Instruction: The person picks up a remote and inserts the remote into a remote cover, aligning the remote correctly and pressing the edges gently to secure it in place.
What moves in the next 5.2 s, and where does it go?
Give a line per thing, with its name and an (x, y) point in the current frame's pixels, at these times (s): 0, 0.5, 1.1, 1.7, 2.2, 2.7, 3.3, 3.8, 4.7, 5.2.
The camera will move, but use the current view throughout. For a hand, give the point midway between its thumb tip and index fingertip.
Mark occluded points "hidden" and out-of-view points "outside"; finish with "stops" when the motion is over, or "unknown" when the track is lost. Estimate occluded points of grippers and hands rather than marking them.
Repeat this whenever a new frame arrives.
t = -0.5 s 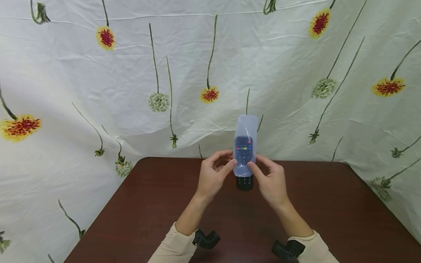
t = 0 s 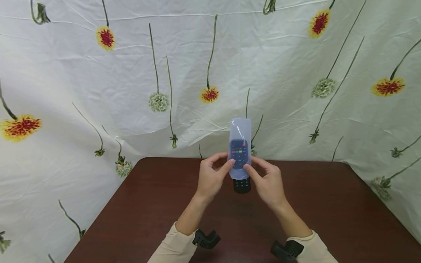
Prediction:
right hand: (236, 160) (235, 162) (225, 173) (224, 174) (224, 174) (225, 174) (225, 174) (226, 174) (226, 174) (235, 162)

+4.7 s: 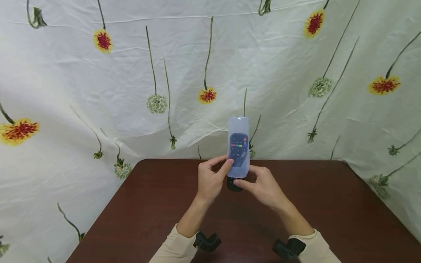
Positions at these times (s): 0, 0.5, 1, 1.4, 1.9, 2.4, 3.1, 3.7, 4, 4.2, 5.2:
black remote control: (237, 162) (236, 161) (239, 164) (241, 165) (252, 158) (252, 156) (251, 156) (250, 154) (250, 154) (249, 154) (239, 162)
translucent silicone remote cover: (238, 147) (236, 147) (241, 150) (242, 151) (254, 143) (254, 142) (253, 142) (250, 142) (250, 142) (250, 142) (238, 152)
left hand: (225, 158) (223, 157) (226, 160) (228, 161) (238, 172) (239, 173) (240, 174) (238, 172) (238, 172) (237, 172) (224, 157)
right hand: (225, 175) (233, 162) (236, 161) (237, 162) (247, 155) (249, 153) (248, 152) (245, 154) (244, 154) (244, 155) (234, 162)

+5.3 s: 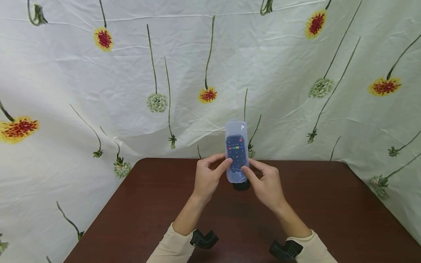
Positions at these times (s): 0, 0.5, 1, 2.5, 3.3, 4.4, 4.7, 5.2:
black remote control: (238, 162) (234, 163) (232, 160) (234, 156) (241, 161) (254, 153) stops
translucent silicone remote cover: (237, 152) (234, 151) (231, 149) (233, 147) (242, 152) (256, 144) stops
left hand: (223, 157) (220, 155) (217, 154) (223, 156) (230, 161) (242, 180) stops
right hand: (233, 162) (227, 166) (224, 175) (226, 170) (240, 159) (254, 152) (251, 153) (248, 153)

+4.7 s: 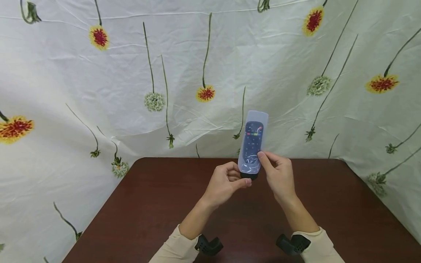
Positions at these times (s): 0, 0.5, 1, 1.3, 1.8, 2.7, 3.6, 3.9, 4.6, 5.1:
black remote control: (251, 150) (249, 149) (249, 152) (243, 155) (236, 160) (231, 155) (234, 151) (234, 150) (237, 153) (242, 155)
translucent silicone remote cover: (253, 142) (251, 143) (250, 145) (244, 149) (236, 153) (230, 147) (234, 145) (233, 145) (236, 150) (242, 153)
left hand: (240, 178) (240, 176) (236, 172) (224, 157) (223, 159) (216, 153) (221, 155) (221, 155) (224, 157) (230, 161)
right hand: (249, 152) (246, 152) (245, 154) (240, 157) (233, 161) (222, 175) (224, 172) (224, 172) (234, 157) (239, 157)

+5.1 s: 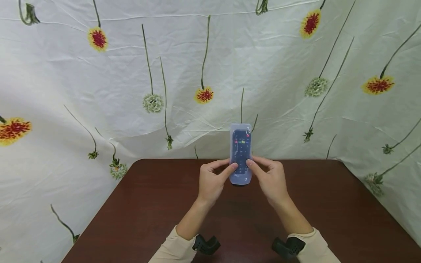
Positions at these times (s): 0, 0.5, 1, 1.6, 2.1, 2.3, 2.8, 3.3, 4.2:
black remote control: (241, 156) (252, 149) (252, 148) (251, 147) (247, 147) (243, 149) (235, 155) (233, 155) (228, 152)
translucent silicone remote cover: (241, 154) (253, 147) (253, 145) (251, 145) (248, 146) (244, 148) (235, 154) (234, 155) (227, 151)
left hand: (229, 162) (241, 177) (239, 174) (236, 172) (237, 174) (234, 173) (221, 158) (220, 158) (213, 154)
right hand: (238, 158) (250, 151) (249, 152) (245, 154) (243, 155) (240, 156) (231, 160) (230, 161) (219, 178)

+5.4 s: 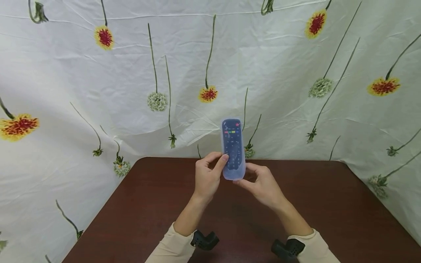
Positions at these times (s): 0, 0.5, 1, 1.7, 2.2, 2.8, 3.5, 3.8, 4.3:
black remote control: (233, 148) (237, 150) (248, 153) (254, 149) (250, 148) (250, 148) (246, 153) (242, 158) (242, 160)
translucent silicone remote cover: (233, 149) (237, 152) (248, 154) (254, 151) (250, 149) (250, 150) (246, 155) (242, 160) (242, 161)
left hand: (220, 154) (224, 156) (239, 168) (244, 176) (241, 174) (241, 174) (226, 158) (227, 162) (227, 163)
right hand: (224, 173) (235, 160) (246, 155) (251, 153) (247, 154) (246, 154) (242, 159) (237, 162) (241, 157)

